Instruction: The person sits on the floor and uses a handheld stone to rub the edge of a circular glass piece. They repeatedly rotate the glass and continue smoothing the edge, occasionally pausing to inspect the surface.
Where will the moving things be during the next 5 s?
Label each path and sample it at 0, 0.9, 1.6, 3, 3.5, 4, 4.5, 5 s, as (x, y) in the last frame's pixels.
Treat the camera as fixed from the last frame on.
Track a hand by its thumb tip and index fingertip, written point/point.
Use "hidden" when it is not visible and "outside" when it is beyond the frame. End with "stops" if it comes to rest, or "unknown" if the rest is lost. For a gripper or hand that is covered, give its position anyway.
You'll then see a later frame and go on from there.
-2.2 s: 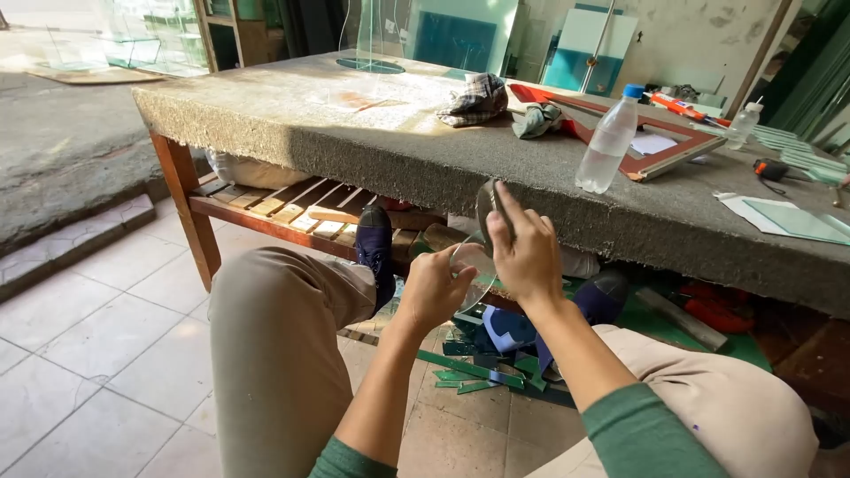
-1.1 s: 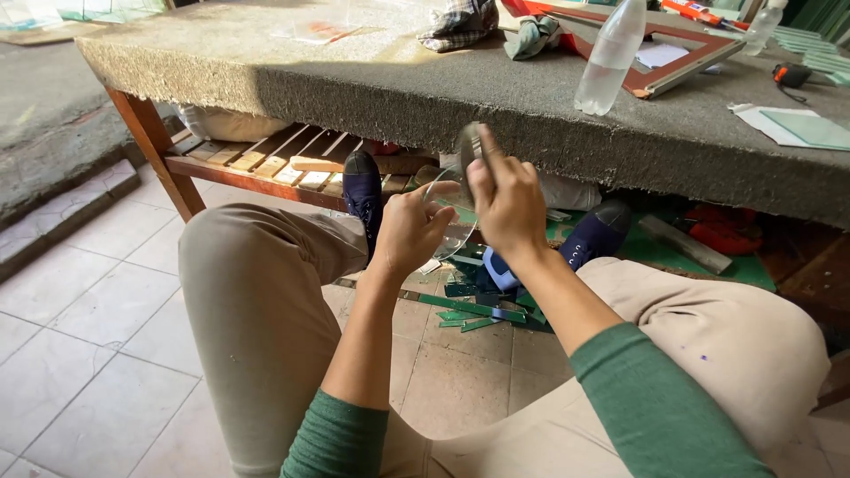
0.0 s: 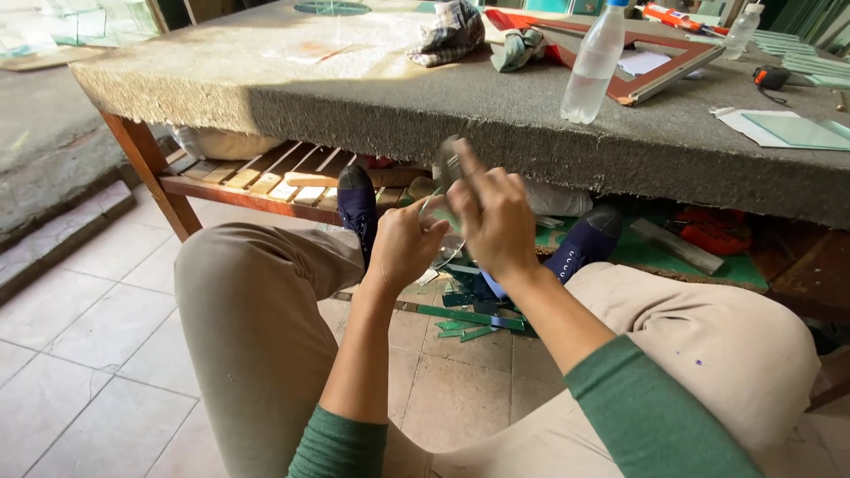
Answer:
round clear glass disc: (445, 228) (437, 229) (443, 221) (456, 218) (455, 220) (471, 202) (375, 189) (419, 208)
gray half-round grinding stone: (452, 170) (444, 180) (468, 169) (482, 171) (481, 169) (553, 178) (493, 165) (430, 173)
left hand: (449, 227)/(449, 207) (446, 217)/(446, 211) (446, 215)/(448, 204) (454, 220)/(455, 195) (456, 220)/(457, 192) (436, 187)/(446, 182) (367, 195)/(367, 181) (430, 200)/(433, 183)
right hand: (455, 188)/(454, 142) (447, 200)/(444, 152) (467, 182)/(469, 142) (472, 187)/(475, 149) (475, 174)/(483, 136) (561, 169)/(561, 157) (501, 144)/(503, 136) (423, 194)/(429, 139)

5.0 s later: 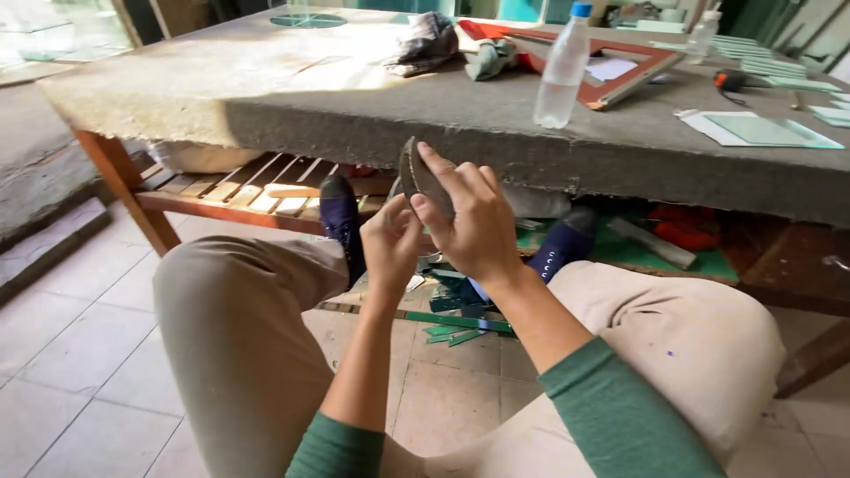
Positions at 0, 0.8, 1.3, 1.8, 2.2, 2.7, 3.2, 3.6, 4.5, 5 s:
round clear glass disc: (412, 216) (411, 217) (414, 224) (425, 229) (434, 233) stops
gray half-round grinding stone: (422, 182) (418, 186) (422, 193) (416, 208) (460, 173) (465, 171) (441, 178) (442, 187) (433, 201) (453, 190)
left hand: (422, 208)/(425, 192) (427, 216)/(424, 207) (432, 226)/(432, 217) (431, 225)/(429, 228) (437, 231)/(444, 216) (438, 230)/(440, 221) (436, 235)/(436, 220) (438, 235)/(430, 234) (442, 236)/(440, 231) (438, 236)/(435, 224)
right hand: (417, 203)/(420, 150) (428, 196)/(429, 146) (432, 196)/(432, 149) (423, 211)/(420, 162) (448, 185)/(448, 147) (456, 188)/(460, 153) (441, 197)/(445, 158) (437, 210)/(438, 167) (440, 204)/(444, 160) (442, 201)/(448, 159)

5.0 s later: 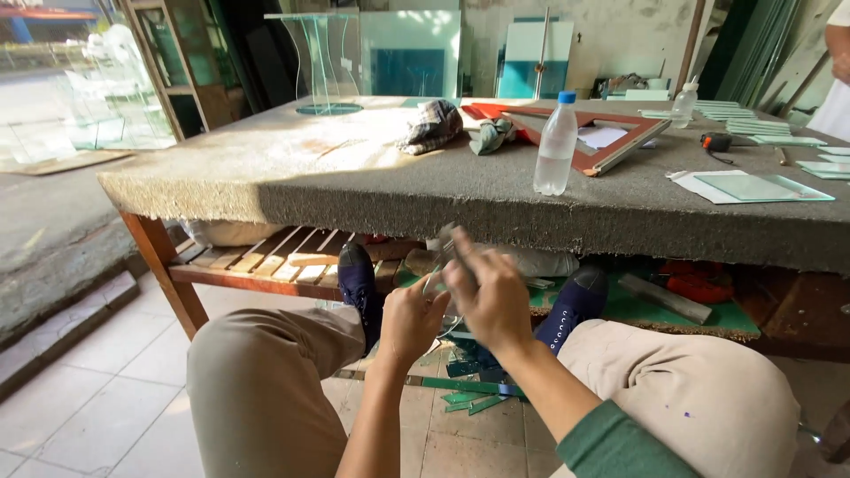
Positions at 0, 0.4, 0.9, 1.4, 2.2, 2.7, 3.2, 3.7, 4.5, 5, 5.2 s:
round clear glass disc: (442, 295) (441, 295) (433, 294) (433, 292) (432, 288) (441, 295) (449, 300) (455, 291) (427, 272) (441, 284) (448, 288)
gray half-round grinding stone: (456, 258) (450, 247) (436, 265) (448, 255) (450, 248) (454, 245) (470, 240) (483, 234) (493, 232) (488, 233) (474, 240)
left hand: (444, 299)/(441, 287) (445, 295)/(447, 287) (448, 293)/(443, 275) (440, 294)/(439, 287) (435, 297)/(435, 271) (440, 307)/(443, 298) (445, 299)/(454, 283) (451, 295)/(457, 274) (416, 278)/(408, 254) (436, 280)/(431, 262) (450, 283)/(448, 267)
right hand: (446, 268)/(450, 230) (453, 257)/(457, 222) (446, 264)/(445, 226) (447, 269)/(449, 232) (448, 267)/(450, 227) (441, 267)/(444, 229) (462, 246)/(466, 218) (480, 226)/(483, 215) (494, 226)/(504, 202) (477, 236)/(493, 203) (460, 248)/(474, 210)

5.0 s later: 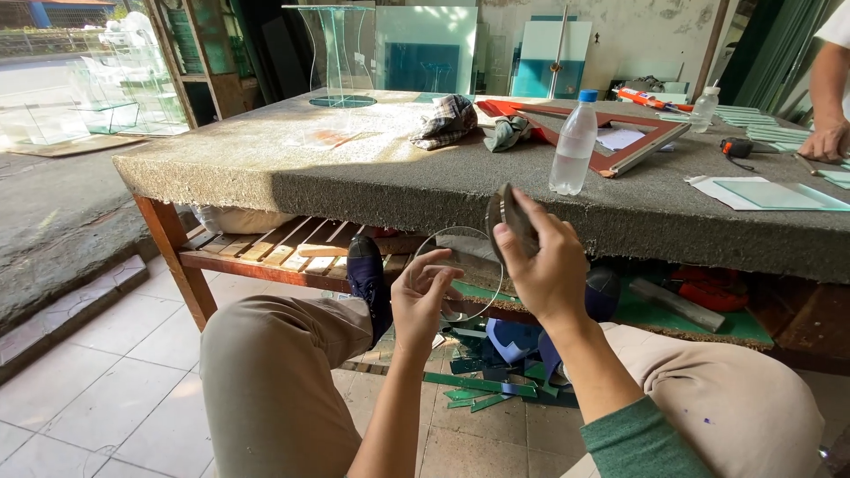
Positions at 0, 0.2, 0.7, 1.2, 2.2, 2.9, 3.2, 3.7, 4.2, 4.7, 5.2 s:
round clear glass disc: (457, 274) (464, 278) (450, 292) (462, 293) (454, 293) (452, 284) (455, 286) (460, 290) (461, 289) (459, 291) (447, 304)
gray half-round grinding stone: (509, 223) (494, 229) (465, 253) (482, 245) (470, 239) (465, 255) (454, 269) (472, 246) (490, 241) (474, 233) (453, 262)
left hand: (452, 269)/(448, 252) (466, 273)/(465, 256) (457, 279)/(459, 279) (465, 283)/(464, 286) (460, 287)/(465, 273) (454, 288)/(455, 282) (461, 287)/(456, 284) (454, 292)/(454, 283) (460, 286)/(463, 270) (460, 285)/(464, 273) (448, 287)/(446, 288)
right hand: (498, 224)/(514, 193) (479, 237)/(495, 199) (458, 261)/(468, 222) (468, 259)/(477, 223) (472, 256)/(476, 222) (461, 273)/(466, 234) (455, 280)/(459, 236) (463, 266)/(468, 227) (483, 250)/(488, 218) (477, 250)/(484, 214) (460, 267)/(463, 224)

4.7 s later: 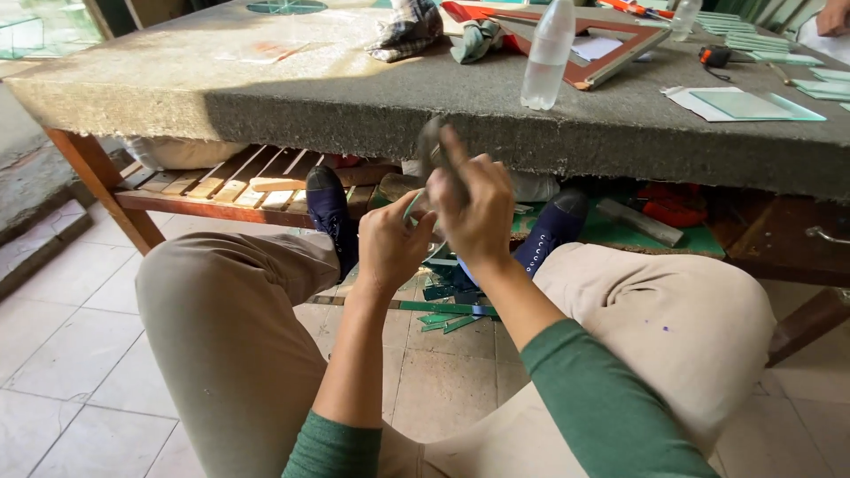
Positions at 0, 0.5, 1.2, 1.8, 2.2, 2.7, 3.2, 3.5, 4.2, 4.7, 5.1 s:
round clear glass disc: (425, 223) (412, 238) (416, 214) (412, 216) (416, 212) (415, 217) (414, 221) (414, 217) (414, 207) (425, 204) (405, 215)
gray half-round grinding stone: (438, 158) (415, 192) (450, 166) (432, 182) (442, 164) (418, 199) (434, 190) (415, 208) (439, 176) (452, 168) (420, 199)
left hand: (426, 217)/(430, 204) (413, 220)/(411, 220) (417, 218)/(419, 200) (419, 218)/(420, 205) (425, 212)/(425, 196) (422, 211)/(424, 197) (422, 216)/(426, 197) (421, 214)/(423, 197) (418, 208)/(426, 189) (421, 207)/(430, 190) (420, 210)/(424, 205)
right hand: (441, 177)/(449, 136) (423, 196)/(425, 147) (436, 182)/(446, 138) (431, 193)/(438, 154) (442, 181)/(451, 139) (428, 197)/(432, 153) (431, 199)/(436, 155) (421, 215)/(423, 165) (433, 190)/(444, 147) (447, 177)/(455, 141) (424, 206)/(431, 155)

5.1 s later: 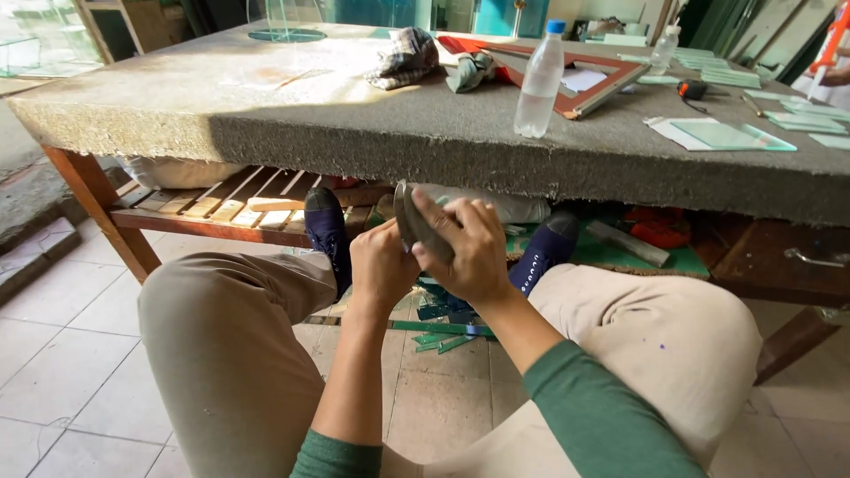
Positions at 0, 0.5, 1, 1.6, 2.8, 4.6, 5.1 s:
round clear glass disc: (402, 236) (411, 233) (419, 230) (425, 228) (386, 211) (449, 119) (449, 119)
gray half-round grinding stone: (418, 222) (420, 227) (443, 198) (477, 207) (506, 202) (671, 433) (685, 382)
plastic water bottle with blue cap: (539, 81) (539, 81) (539, 81) (539, 81) (539, 81) (632, 102) (742, 302)
left hand: (417, 232)/(421, 228) (422, 238)/(423, 228) (423, 229)/(428, 213) (411, 218)/(411, 188) (367, 202)/(362, 184) (597, 146)/(604, 96) (687, 308)/(691, 282)
right hand: (422, 229)/(429, 181) (423, 232)/(429, 186) (438, 208)/(443, 171) (479, 177)/(483, 184) (526, 166)/(496, 183) (693, 423)/(683, 405) (717, 379)/(693, 366)

